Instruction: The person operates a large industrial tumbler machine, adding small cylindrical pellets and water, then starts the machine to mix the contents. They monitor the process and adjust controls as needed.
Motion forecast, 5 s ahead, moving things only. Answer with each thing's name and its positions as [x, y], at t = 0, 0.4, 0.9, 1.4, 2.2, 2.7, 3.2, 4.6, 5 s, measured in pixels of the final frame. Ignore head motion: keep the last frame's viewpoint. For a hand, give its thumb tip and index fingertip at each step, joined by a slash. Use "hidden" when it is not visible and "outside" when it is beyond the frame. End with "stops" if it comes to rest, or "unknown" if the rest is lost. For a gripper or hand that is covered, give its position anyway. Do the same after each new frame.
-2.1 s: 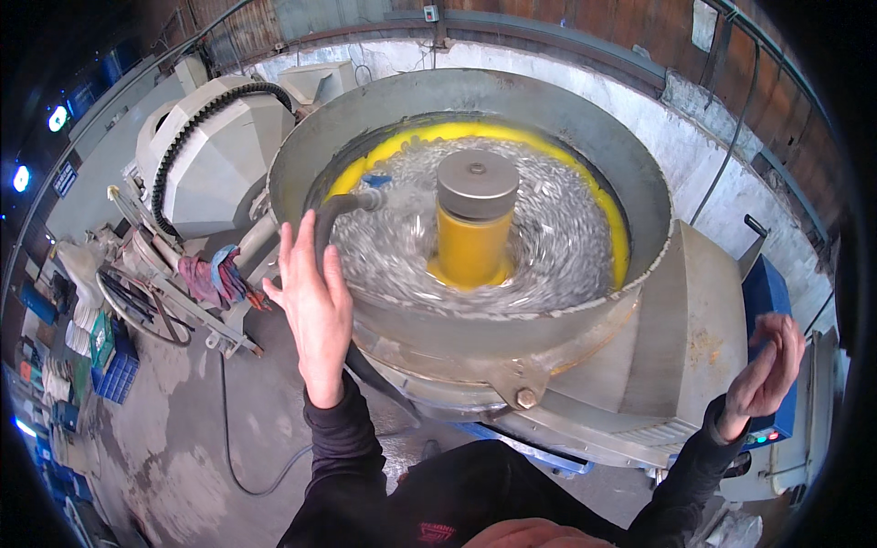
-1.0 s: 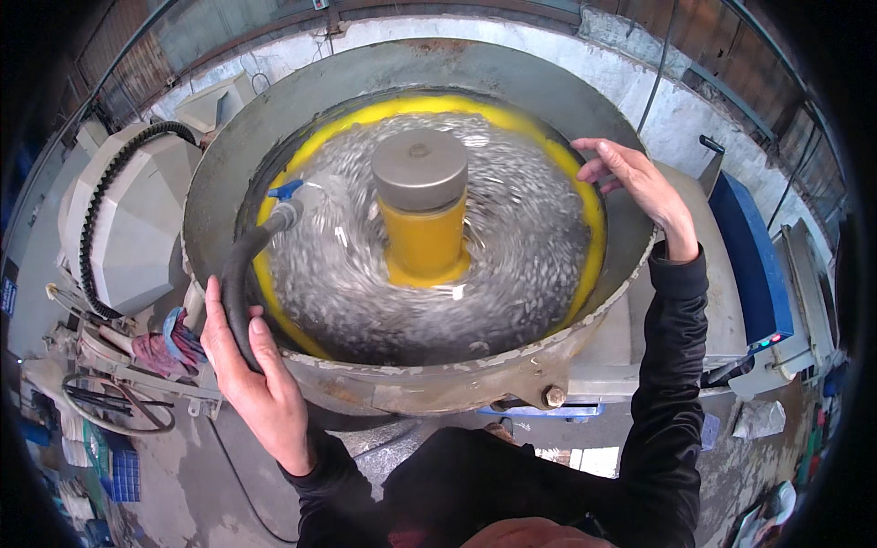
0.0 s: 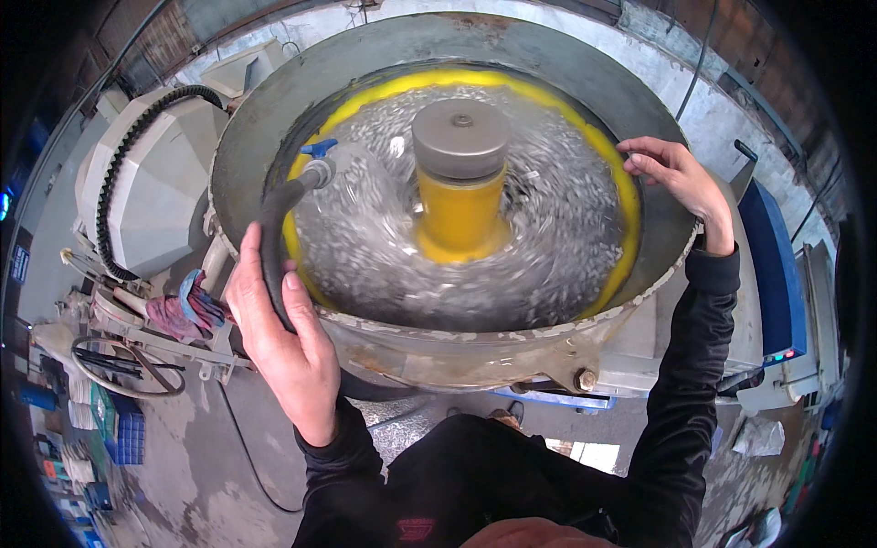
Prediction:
black water hose with blue valve: [271, 236] [269, 223] [358, 241] [321, 218] [287, 204] [287, 200] [291, 199] [336, 241] [352, 266]
left hand: [285, 275]/[261, 231] [286, 273]/[274, 231] [381, 302]/[342, 246] [306, 247]/[290, 199] [279, 224]/[265, 184] [278, 223]/[264, 182] [278, 222]/[262, 182] [331, 262]/[305, 217] [368, 284]/[340, 237]
right hand: [633, 157]/[621, 150] [629, 162]/[622, 151] [788, 209]/[790, 184] [796, 441]/[799, 437] [755, 345]/[759, 345] [753, 343]/[755, 342] unknown

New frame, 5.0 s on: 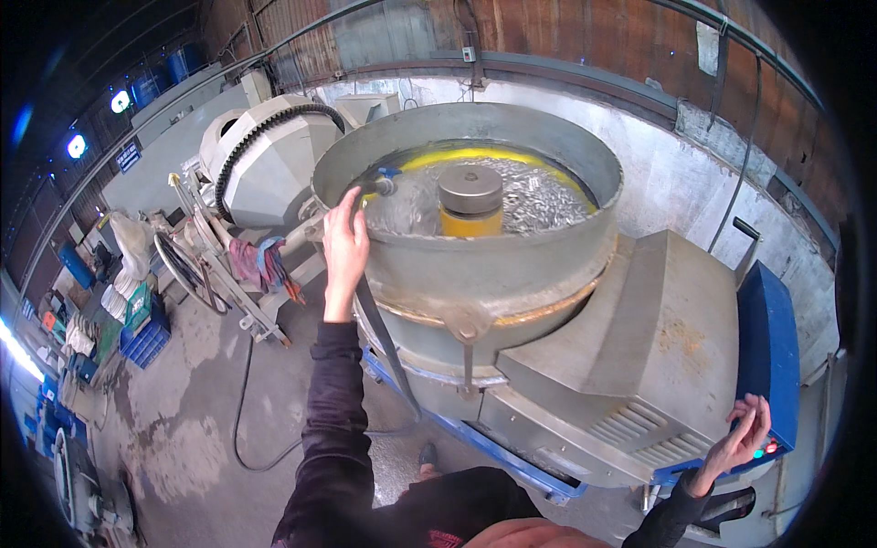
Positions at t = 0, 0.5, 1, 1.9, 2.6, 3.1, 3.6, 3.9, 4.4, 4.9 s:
black water hose with blue valve: [356, 203] [341, 192] [339, 189] [336, 189] [338, 187] [337, 189] [332, 195] [332, 197] stops
left hand: [360, 214]/[356, 189] [342, 210]/[341, 184] [338, 210]/[334, 185] [336, 210]/[329, 182] [336, 209]/[329, 183] [338, 212]/[330, 183] [331, 210]/[316, 187] [328, 210]/[321, 192] [334, 208]/[324, 195] [336, 209]/[330, 199]
right hand: [753, 413]/[762, 398] [660, 221]/[655, 203] [541, 179]/[544, 183] [544, 182]/[550, 186] [564, 165]/[564, 172] [558, 171]/[561, 176] [540, 177]/[545, 177] [536, 182]/[541, 180] [541, 184]/[544, 188] [535, 187]/[539, 195]

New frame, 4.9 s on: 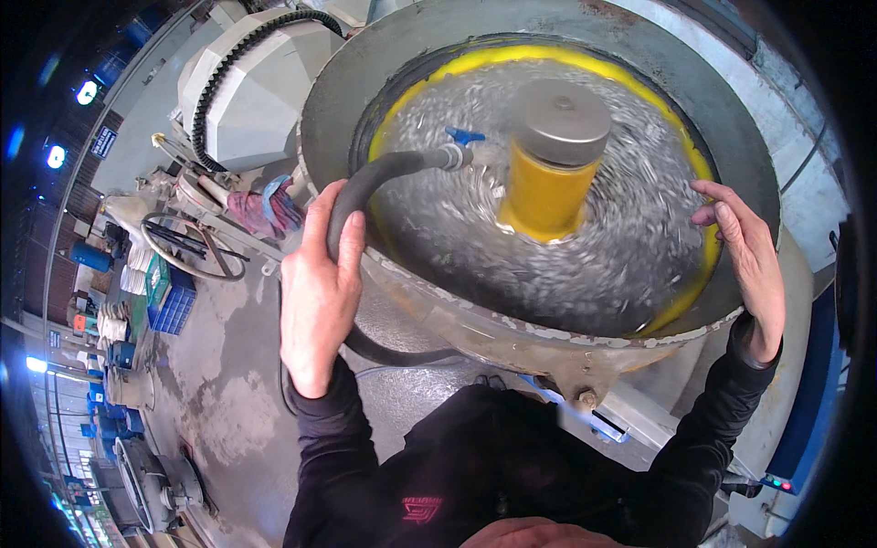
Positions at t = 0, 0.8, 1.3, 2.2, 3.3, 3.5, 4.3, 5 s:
right hand: [718, 202]/[700, 190] [718, 203]/[699, 192] [756, 189]/[740, 149] [790, 190]/[769, 141] [781, 188]/[754, 142] stops

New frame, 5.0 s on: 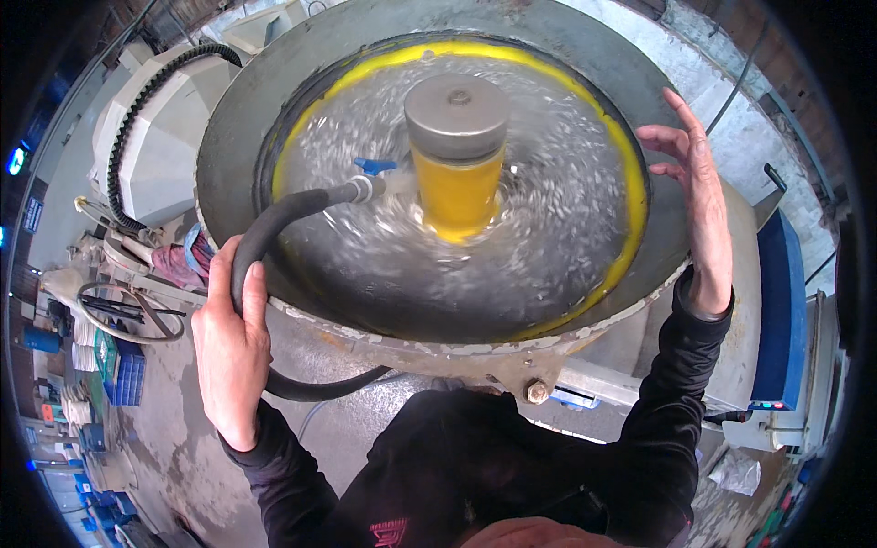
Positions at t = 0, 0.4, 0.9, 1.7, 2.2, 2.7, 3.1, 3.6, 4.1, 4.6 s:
left hand: [254, 261]/[239, 235] [253, 257]/[239, 234] [255, 257]/[240, 235] [257, 257]/[239, 231] [256, 253]/[241, 230] [258, 258]/[244, 238] [258, 258]/[243, 238] [256, 258]/[244, 237] [263, 258]/[246, 237] [271, 253]/[254, 229]
right hand: [703, 135]/[665, 95] [701, 132]/[665, 94] [704, 133]/[663, 95] [703, 134]/[664, 94] [699, 132]/[662, 94] [690, 132]/[639, 130] [687, 133]/[637, 139] [684, 131]/[637, 141] [685, 131]/[638, 136] [584, 172]/[568, 114]

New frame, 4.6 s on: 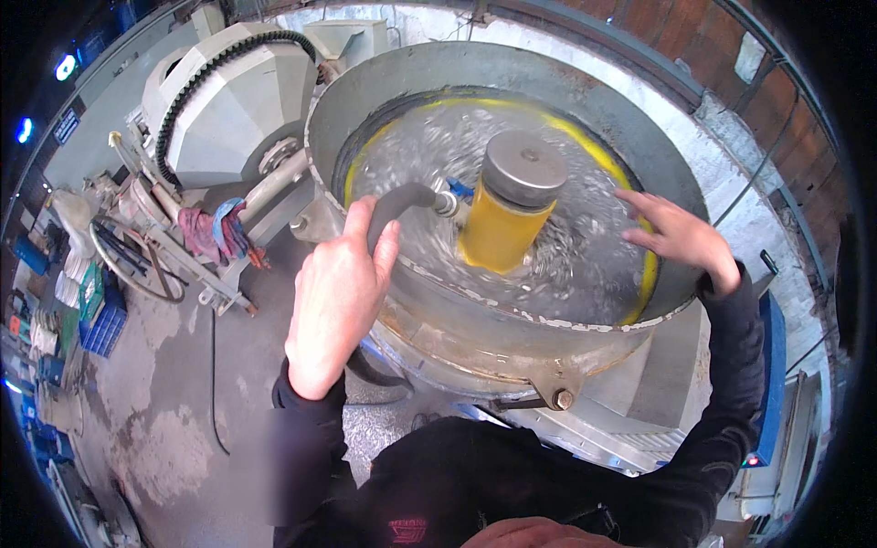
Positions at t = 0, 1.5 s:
black water hose with blue valve: [388, 205] [227, 150]
left hand: [388, 228]/[370, 205] [51, 435]/[74, 344]
right hand: [622, 234]/[616, 190] [461, 194]/[435, 176]

